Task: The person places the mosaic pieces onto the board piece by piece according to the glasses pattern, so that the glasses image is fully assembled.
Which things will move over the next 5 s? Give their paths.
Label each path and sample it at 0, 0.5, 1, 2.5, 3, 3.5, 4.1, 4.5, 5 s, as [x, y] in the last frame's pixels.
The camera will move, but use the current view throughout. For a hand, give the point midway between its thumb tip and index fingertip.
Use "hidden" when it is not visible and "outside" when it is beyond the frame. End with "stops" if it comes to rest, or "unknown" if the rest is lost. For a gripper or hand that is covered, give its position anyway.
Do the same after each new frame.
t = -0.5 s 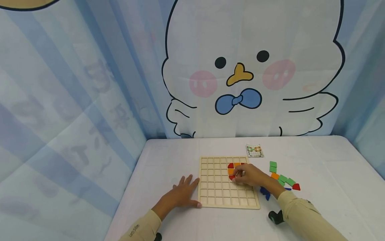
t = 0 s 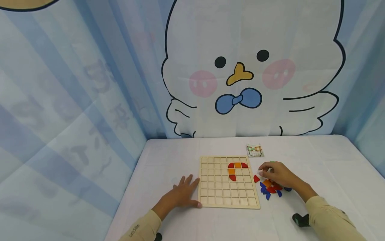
orange square mosaic piece: [274, 175] [274, 175] [275, 175] [267, 172] [260, 174] [253, 176] [245, 178] [240, 178] [239, 178]
right hand: [259, 172] [275, 174] [273, 176] [263, 172] [257, 175] [251, 176] [244, 178] [241, 178] [240, 178]

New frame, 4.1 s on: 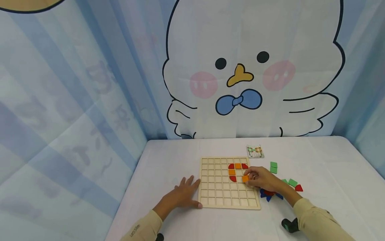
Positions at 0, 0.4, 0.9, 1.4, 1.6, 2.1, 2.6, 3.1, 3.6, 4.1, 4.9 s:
right hand: [245, 178] [241, 179] [240, 179] [241, 179] [245, 176] [263, 178] [256, 177] stops

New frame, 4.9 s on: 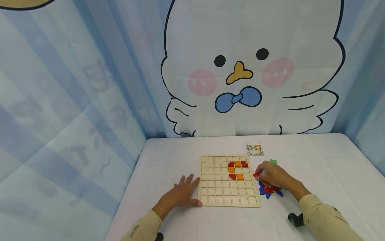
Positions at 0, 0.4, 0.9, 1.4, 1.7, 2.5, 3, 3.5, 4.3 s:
red quarter-circle mosaic piece: [256, 175] [256, 175] [258, 175] [257, 175] [257, 175] [253, 173] [249, 176] stops
right hand: [256, 176] [254, 177] [256, 177] [257, 178] [257, 177] [249, 174] [245, 177] stops

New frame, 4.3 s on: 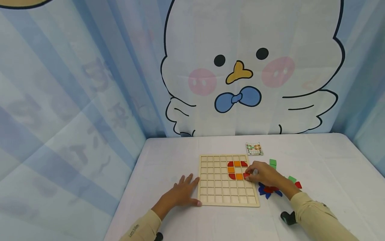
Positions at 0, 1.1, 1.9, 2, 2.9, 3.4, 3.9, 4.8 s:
orange square mosaic piece: [265, 183] [265, 183] [265, 183] [265, 183] [264, 182] [263, 182] [262, 181] [251, 171]
right hand: [245, 175] [245, 176] [262, 173] [263, 178] [263, 183] [263, 183] [259, 181] [250, 172]

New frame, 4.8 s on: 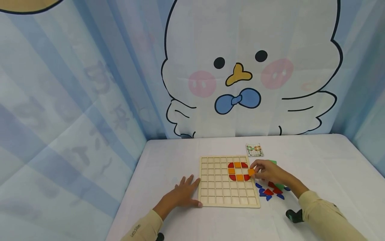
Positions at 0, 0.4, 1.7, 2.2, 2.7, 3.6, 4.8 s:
right hand: [251, 172] [249, 169] [245, 170] [246, 170] [249, 166] [273, 163] [270, 161]

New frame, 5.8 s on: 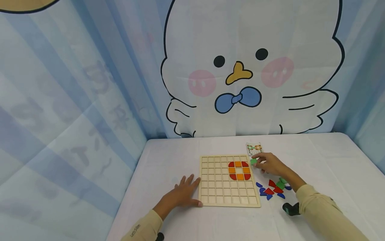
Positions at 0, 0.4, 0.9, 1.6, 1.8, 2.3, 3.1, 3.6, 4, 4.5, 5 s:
green square mosaic piece: [253, 162] [244, 165] [235, 167] [226, 169] stops
right hand: [253, 161] [243, 164] [235, 167] [226, 169] [225, 169] [226, 170] [226, 169] [243, 165] [268, 165] [272, 168] [271, 169]

